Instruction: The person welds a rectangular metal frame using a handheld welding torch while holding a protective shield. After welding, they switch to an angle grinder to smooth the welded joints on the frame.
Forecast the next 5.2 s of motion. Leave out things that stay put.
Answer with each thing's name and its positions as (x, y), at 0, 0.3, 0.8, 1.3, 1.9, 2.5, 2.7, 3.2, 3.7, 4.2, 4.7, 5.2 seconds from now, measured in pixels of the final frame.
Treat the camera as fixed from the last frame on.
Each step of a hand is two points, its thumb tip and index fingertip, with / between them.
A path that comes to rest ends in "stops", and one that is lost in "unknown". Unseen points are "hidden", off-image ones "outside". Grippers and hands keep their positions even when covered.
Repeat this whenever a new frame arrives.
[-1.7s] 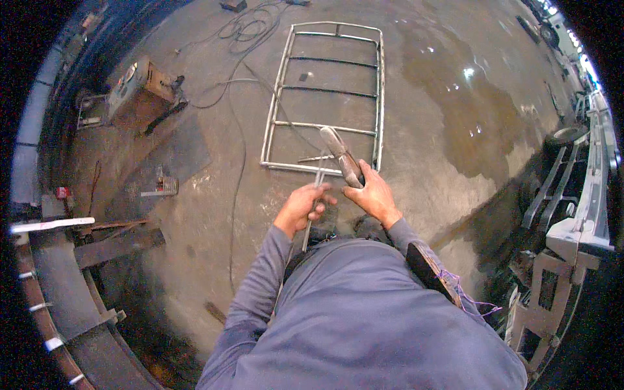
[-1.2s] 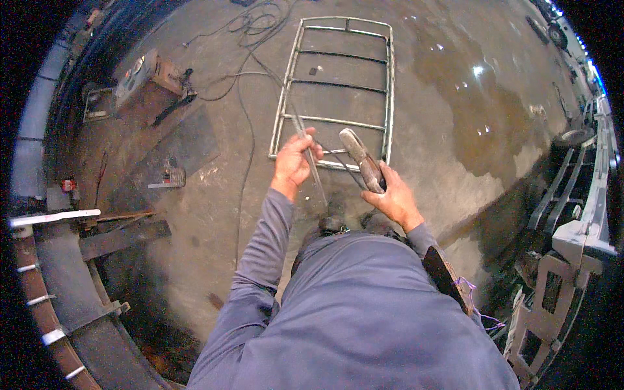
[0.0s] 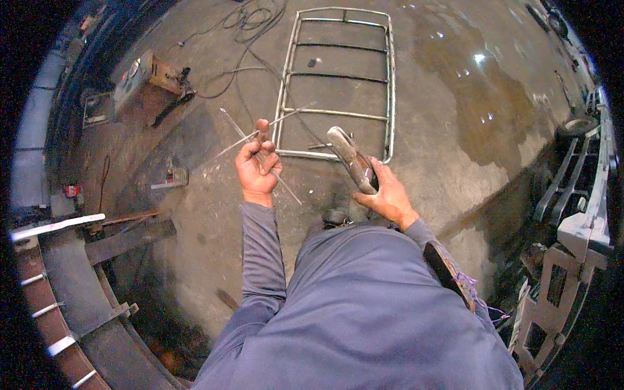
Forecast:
welding electrode holder: (353, 160) (348, 164) (343, 161) (342, 162) (386, 170) (418, 204) (440, 221) (452, 282) (459, 236) (435, 215) (426, 207) (415, 203)
wooden welding shield: (449, 275) (449, 275) (449, 275) (449, 275) (449, 275) (455, 286) (463, 282) (482, 228) (434, 147) (385, 132) stops
bunch of spare welding rods: (261, 156) (261, 152) (261, 154) (267, 159) (438, 222) (451, 270) (454, 267) (445, 203) (386, 168) (358, 152) (357, 152) (361, 147)
single welding rod: (263, 130) (268, 129) (262, 136) (266, 136) (355, 118) hidden hidden hidden hidden (428, 169) (420, 162) (410, 160)
left hand: (252, 139)/(260, 124) (248, 128)/(260, 124) (252, 131)/(264, 129) (259, 137)/(271, 133) (434, 239)/(452, 226) (432, 278)/(436, 272) (439, 276)/(443, 269) (450, 222)/(450, 211) (400, 156)/(393, 144) (363, 142)/(364, 141) stops
right hand: (357, 197)/(375, 158) (357, 199)/(370, 156) (356, 198)/(366, 154) (352, 199)/(368, 158) (385, 210)/(384, 186) (428, 226)/(427, 216) (441, 225)/(429, 228) (466, 269)/(456, 267) (456, 242)/(460, 238) (434, 224)/(442, 217) (426, 218)/(435, 208) (413, 214)/(421, 207)

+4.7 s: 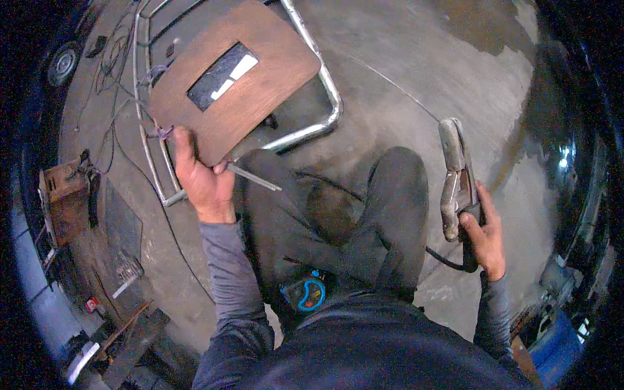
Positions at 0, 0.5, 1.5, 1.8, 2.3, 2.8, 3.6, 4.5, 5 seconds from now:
welding electrode holder: (458, 187) (429, 190) (412, 182) (408, 184) (390, 182) (407, 191) (401, 188) (403, 203) (404, 196)
wooden welding shield: (225, 78) (224, 68) (214, 105) (227, 101) (226, 111) (203, 126) (193, 130) (323, 178) (316, 169)
bunch of spare welding rods: (210, 159) (216, 141) (203, 181) (206, 177) (206, 184) (194, 195) (187, 201) (238, 186) (230, 183)
single welding rod: (395, 85) (369, 91) (356, 95) (354, 98) (347, 105) (355, 100) (353, 105) hidden hidden
left hand: (180, 132)/(193, 122) (198, 124)/(207, 114) (198, 167)/(204, 155) (223, 164)/(206, 151) (211, 169)/(203, 151) (192, 182)/(192, 163) (202, 184)/(191, 171) (273, 202)/(265, 156) (264, 201)/(255, 157)
right hand: (466, 217)/(477, 182) (434, 223)/(445, 192) (418, 211)/(433, 178) (416, 216)/(431, 181) (403, 214)/(416, 176) (413, 221)/(428, 187) (410, 221)/(424, 187) stops

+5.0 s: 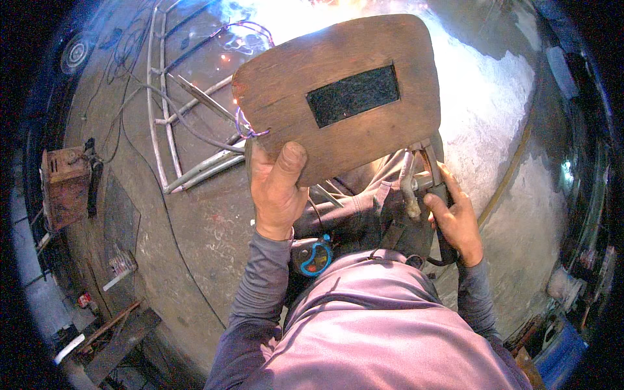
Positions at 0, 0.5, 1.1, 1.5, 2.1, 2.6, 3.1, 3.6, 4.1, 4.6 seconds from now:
welding electrode holder: (421, 175) (423, 169) (422, 175) (421, 176) (420, 174) (422, 168) (421, 169) (420, 176) (420, 176) (435, 195)
wooden welding shield: (351, 96) (246, 63) (346, 94) (350, 98) (347, 97) (241, 67) (329, 85) (355, 100) (355, 99) (246, 65)
bunch of spare welding rods: (249, 130) (215, 152) (244, 130) (254, 130) (252, 131) (215, 152) (242, 138) (257, 128) (257, 128) (216, 147)
single welding rod: hidden (377, 86) hidden hidden hidden (378, 87) hidden hidden hidden (387, 103)
left hand: (286, 147)/(277, 110) (217, 141)/(220, 124) (299, 150)/(280, 119) (289, 145)/(279, 111) (285, 146)/(275, 112) (211, 140)/(219, 124) (287, 146)/(269, 120) (300, 145)/(291, 113) (310, 146)/(295, 114) (222, 136)/(220, 120)
right hand: (430, 198)/(437, 166) (432, 203)/(443, 171) (431, 199)/(440, 168) (431, 199)/(437, 166) (430, 198)/(438, 166) (431, 199)/(441, 169) (431, 198)/(440, 168) (430, 200)/(438, 169) (430, 199)/(438, 168) (441, 229)/(450, 197)

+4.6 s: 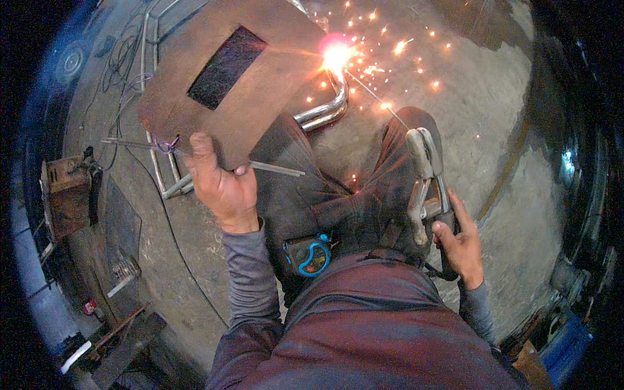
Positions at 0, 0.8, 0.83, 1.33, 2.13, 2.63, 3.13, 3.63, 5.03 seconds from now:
welding electrode holder: (430, 190) (427, 202) (427, 202) (426, 196) (424, 193) (421, 191) (419, 197) stops
wooden welding shield: (227, 69) (358, 118) (360, 119) (353, 112) (290, 82) (279, 81) (349, 116) (344, 115) (349, 121)
bunch of spare welding rods: (203, 154) (252, 139) (252, 139) (253, 138) (237, 158) (230, 155) (256, 142) (255, 142) (262, 143)
single welding rod: (376, 97) hidden hidden hidden (388, 117) (383, 115) hidden hidden hidden
left hand: (207, 143)/(206, 127) (289, 160)/(291, 128) (290, 160)/(296, 129) (288, 155)/(282, 120) (268, 148)/(240, 124) (240, 141)/(231, 121) (301, 158)/(281, 122) (288, 155)/(282, 122) (289, 156)/(288, 126)
right hand: (437, 225)/(446, 192) (435, 228)/(442, 198) (435, 228)/(442, 197) (433, 221)/(440, 188) (431, 222)/(441, 191) (429, 220)/(440, 187) (427, 223)/(435, 191) (425, 220)/(431, 190) (421, 221)/(427, 194)

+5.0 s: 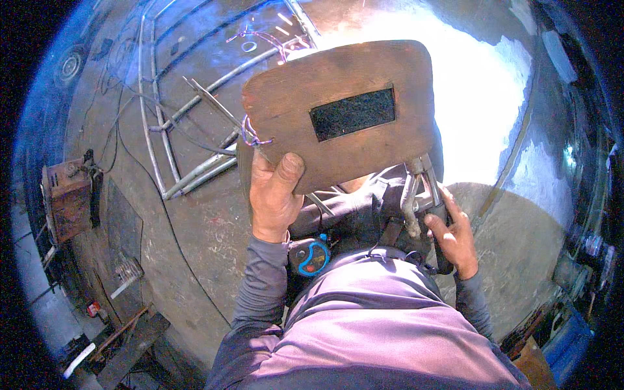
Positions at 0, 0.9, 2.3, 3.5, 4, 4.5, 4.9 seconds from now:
welding electrode holder: (421, 193) (445, 181) (441, 175) (442, 186) (434, 185) stops
wooden welding shield: (350, 114) (283, 119) (239, 251) stops
bunch of spare welding rods: (255, 141) (245, 189) (234, 269) (230, 262) stops
single welding rod: hidden (420, 104) (392, 93) (391, 99) (375, 96) stops
left hand: (285, 155)/(284, 122) (250, 171)/(239, 133) (242, 261)/(237, 259) stops
right hand: (430, 220)/(435, 190) (441, 209)/(451, 182) (443, 199)/(445, 180) (440, 208)/(442, 190) (438, 205)/(438, 185) stops

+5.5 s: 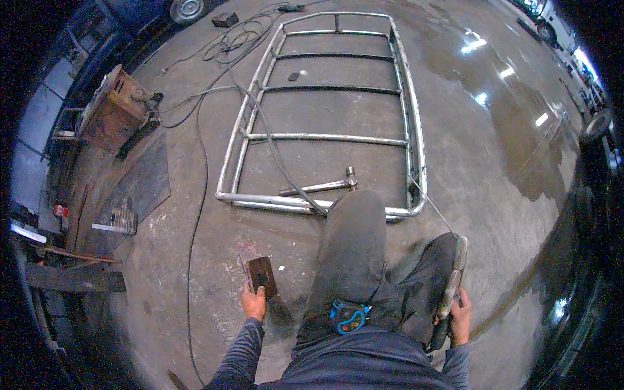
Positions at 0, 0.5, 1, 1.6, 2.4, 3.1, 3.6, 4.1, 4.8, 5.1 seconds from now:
welding electrode holder: (452, 286) (451, 286) (450, 287) (450, 287) (450, 290) (435, 288) (439, 294) (449, 302) (461, 336) (457, 376)
wooden welding shield: (261, 277) (262, 276) (261, 276) (261, 277) (260, 277) (258, 278) (255, 278) (260, 280) (269, 285) outside
bunch of spare welding rods: (246, 280) (247, 278) (246, 279) (244, 278) (244, 277) hidden hidden (243, 285) (249, 279) outside
single welding rod: (434, 207) (434, 207) (432, 207) (432, 206) (434, 208) (420, 212) (423, 216) (428, 222) (402, 256) (368, 307)
left hand: (261, 288)/(253, 280) (260, 287)/(250, 280) (259, 288)/(248, 279) (259, 288)/(248, 280) (259, 286)/(248, 276) (258, 283)/(238, 278) (254, 286)/(238, 278) (260, 291)/(245, 284) (266, 292)/(257, 286) outside
right hand: (449, 303)/(447, 290) (448, 302)/(450, 289) (447, 303)/(451, 289) (448, 300)/(449, 291) (448, 303)/(450, 290) (430, 308)/(438, 294) (434, 314)/(442, 299) (442, 319)/(448, 304) (459, 363)/(463, 342) outside/(464, 381)

